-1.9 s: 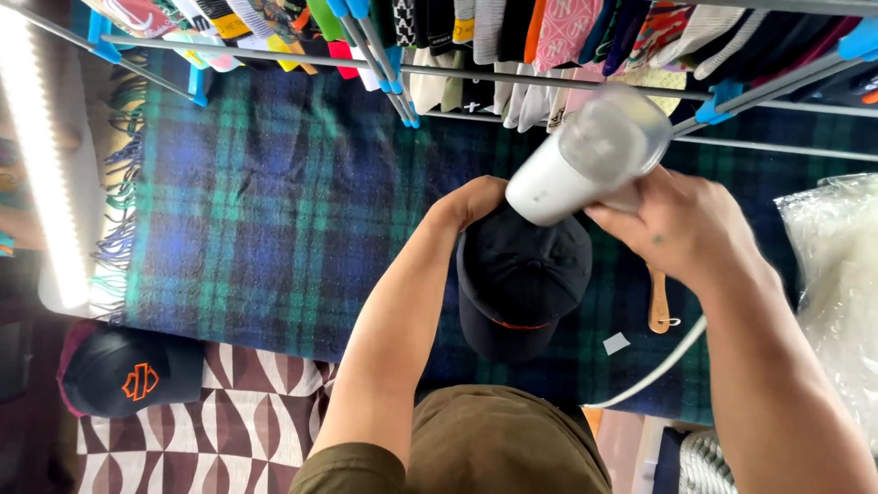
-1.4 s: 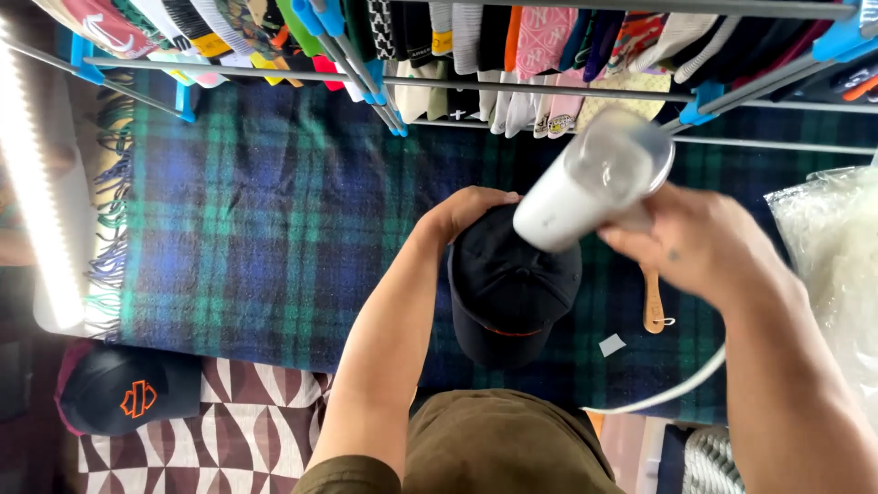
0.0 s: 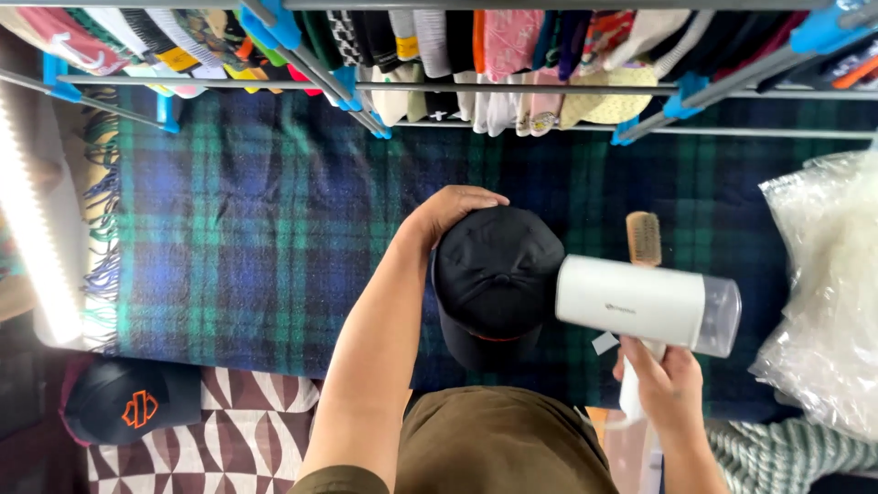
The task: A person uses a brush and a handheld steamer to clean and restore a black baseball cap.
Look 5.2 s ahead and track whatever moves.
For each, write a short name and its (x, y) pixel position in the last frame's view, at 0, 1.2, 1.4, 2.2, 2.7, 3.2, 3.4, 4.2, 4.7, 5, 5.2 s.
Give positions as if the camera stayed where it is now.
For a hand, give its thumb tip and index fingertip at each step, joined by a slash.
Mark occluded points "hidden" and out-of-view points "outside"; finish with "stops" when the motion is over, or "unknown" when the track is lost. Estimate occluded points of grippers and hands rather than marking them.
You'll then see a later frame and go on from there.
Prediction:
white handheld steamer: (642, 307) (639, 209) (648, 274) (598, 167) (614, 229) (615, 202) (610, 220) (433, 254) (483, 229) (537, 208) (511, 234)
left hand: (497, 203)/(506, 203) (500, 208)/(508, 213) (498, 215)/(506, 212) (493, 203)/(492, 195) (491, 202)/(482, 182) (491, 202)/(481, 182) (492, 202)/(480, 181) (465, 334)/(457, 281) (451, 277)/(438, 251) (500, 258)/(479, 224) (459, 266)/(457, 220)
right hand: (629, 335)/(624, 353) (636, 254)/(639, 256) (644, 309)/(646, 318) (607, 197)/(616, 195) (619, 261)/(627, 273) (624, 234)/(633, 237) (615, 247)/(613, 257) (444, 347)/(462, 316) (479, 283)/(548, 221) (484, 288)/(559, 224) (482, 289)/(562, 222)

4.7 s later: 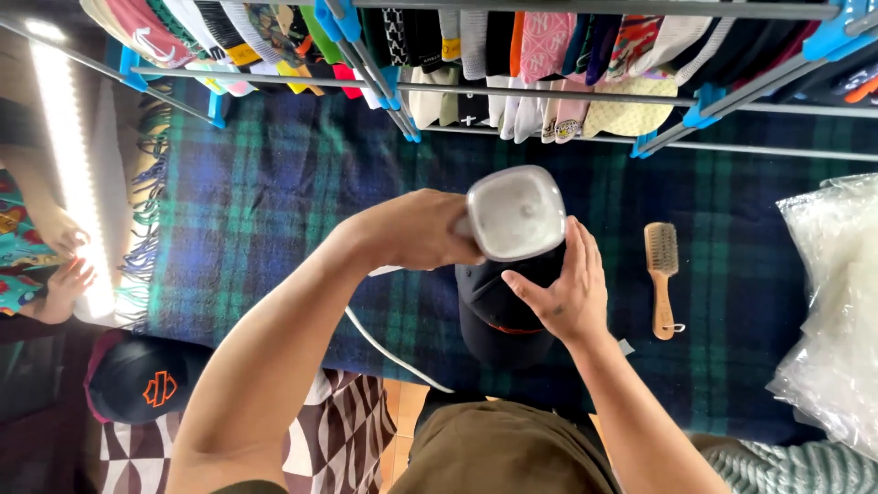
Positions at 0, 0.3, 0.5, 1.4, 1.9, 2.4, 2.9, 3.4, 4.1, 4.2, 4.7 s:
white handheld steamer: (514, 217) (566, 199) (540, 224) (470, 157) (420, 216) (407, 210) (597, 205) (424, 251) (412, 273) (411, 264) (414, 261)
left hand: (484, 258)/(470, 237) (530, 243)/(510, 215) (490, 250)/(489, 211) (464, 199)/(439, 182) (414, 247)/(409, 241) (394, 250)/(387, 239) (526, 231)/(525, 196) (418, 294)/(395, 273) (424, 304)/(421, 295) (424, 290)/(418, 280) (420, 287)/(416, 281)
right hand: (503, 277)/(572, 221) (507, 285)/(582, 226) (505, 286)/(586, 224) (526, 267)/(552, 207) (536, 248)/(552, 211) (550, 219)/(547, 209) (598, 245)/(590, 236) (564, 240)/(569, 215) stops

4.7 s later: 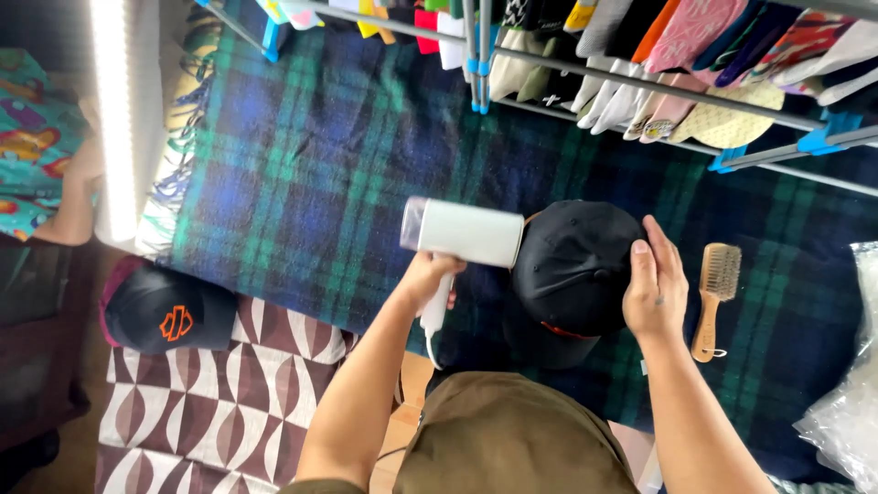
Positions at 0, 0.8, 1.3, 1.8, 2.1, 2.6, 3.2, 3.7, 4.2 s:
white handheld steamer: (461, 235) (546, 244) (686, 212) (686, 216) (511, 268) (512, 163) (453, 243) (477, 330) (682, 386)
left hand: (464, 263)/(457, 255) (506, 277)/(490, 236) (603, 232)/(592, 194) (597, 238)/(595, 201) (479, 279)/(477, 252) (491, 199)/(477, 198) (464, 274)/(458, 268) (494, 359)/(478, 348) (504, 311)/(491, 289)
right hand: (643, 242)/(649, 216) (614, 242)/(618, 206) (632, 216)/(620, 214) (654, 199)/(625, 202) (660, 204)/(616, 196) (663, 204)/(620, 193) (662, 205)/(618, 198) (573, 385)/(573, 362) (622, 416)/(657, 406)

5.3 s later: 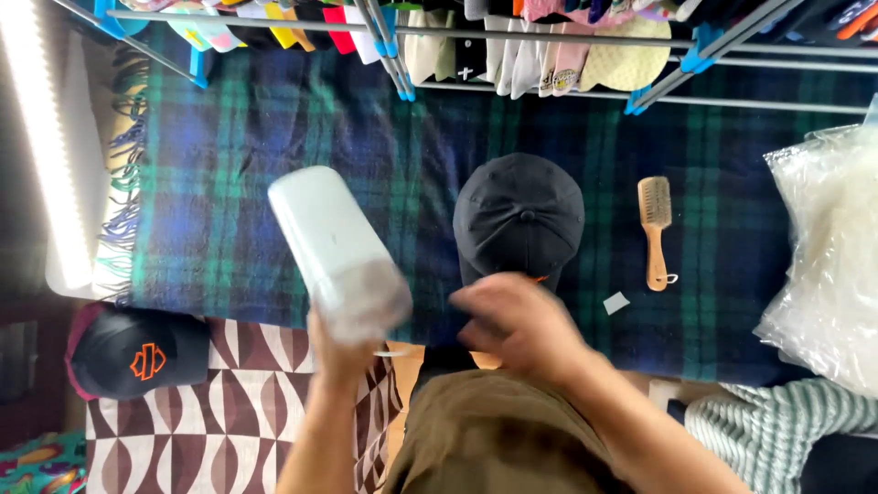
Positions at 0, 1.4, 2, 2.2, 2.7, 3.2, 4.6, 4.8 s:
white handheld steamer: (338, 254) (382, 210) stops
wooden brush: (654, 228) (609, 189) (606, 194) (607, 179) (530, 215) (575, 157) (583, 197) (605, 231)
left hand: (395, 292)/(366, 276) (480, 173)/(495, 163) (475, 169)/(488, 163) (438, 225)/(438, 216) (466, 286)/(469, 288) (466, 288)/(469, 289) (460, 285)/(466, 282) (460, 285)/(465, 282)
right hand: (481, 329)/(473, 297) (591, 201)/(585, 188) (592, 212)/(607, 190) (613, 222)/(626, 185) (577, 227)/(554, 190) (602, 184)/(593, 158) (602, 229)/(601, 211) (604, 257)/(602, 240)

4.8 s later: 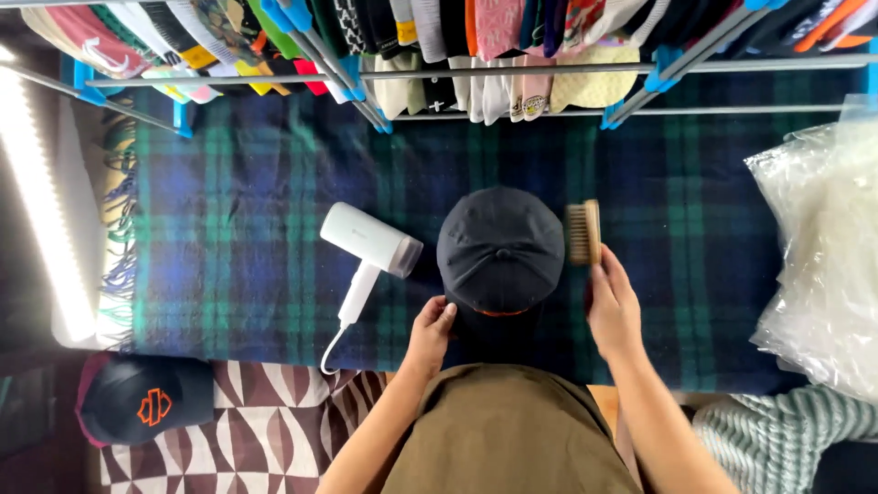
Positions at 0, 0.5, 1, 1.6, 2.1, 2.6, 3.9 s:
wooden brush: (589, 244) (587, 275) (569, 286) (459, 215) (448, 220) (425, 250) (497, 232)
left hand: (454, 303)/(458, 299) (451, 299)/(457, 296) (453, 299)/(457, 300) (464, 254)/(440, 213) (432, 241)/(416, 211) (425, 280)/(411, 257) (476, 244)/(461, 217)
right hand: (590, 271)/(588, 252) (583, 311)/(595, 288) (583, 304)/(585, 287) (528, 285)/(533, 257) (563, 261)/(574, 245) (556, 259)/(570, 235) (544, 255)/(562, 218)

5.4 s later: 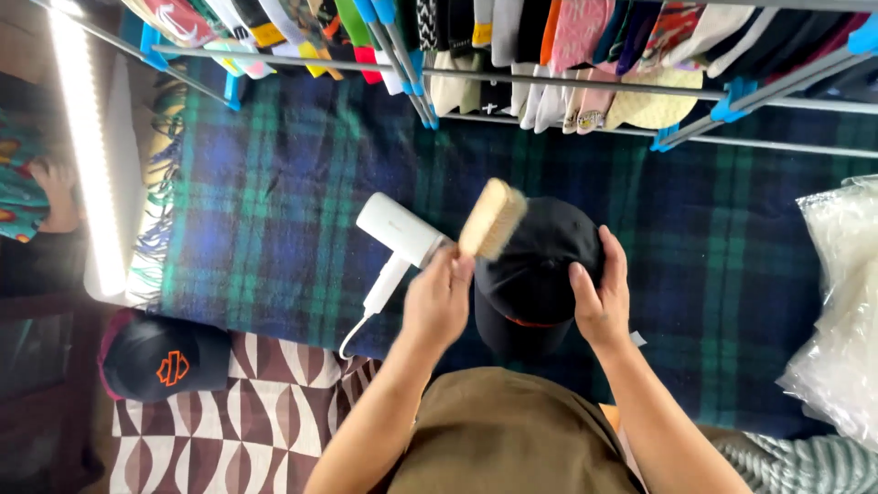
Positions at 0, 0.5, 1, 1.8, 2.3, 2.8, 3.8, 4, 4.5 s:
wooden brush: (486, 231) (459, 297) (487, 307) (516, 336) (518, 354) (570, 344) (592, 271) (625, 212) (624, 214)
left hand: (465, 257)/(464, 252) (455, 311)/(459, 321) (468, 332)/(467, 330) (454, 313)/(471, 302) (464, 305)/(484, 312) (478, 311)/(482, 313) (468, 304)/(472, 308) (476, 237)/(477, 218) (514, 192)/(527, 194)
right hand: (576, 268)/(606, 231) (579, 265)/(607, 228) (571, 310)/(610, 273) (538, 364)/(555, 363) (542, 381)/(546, 368) (589, 360)/(606, 361) (621, 299)/(634, 301) (625, 242)/(644, 258) (644, 234)/(628, 262)

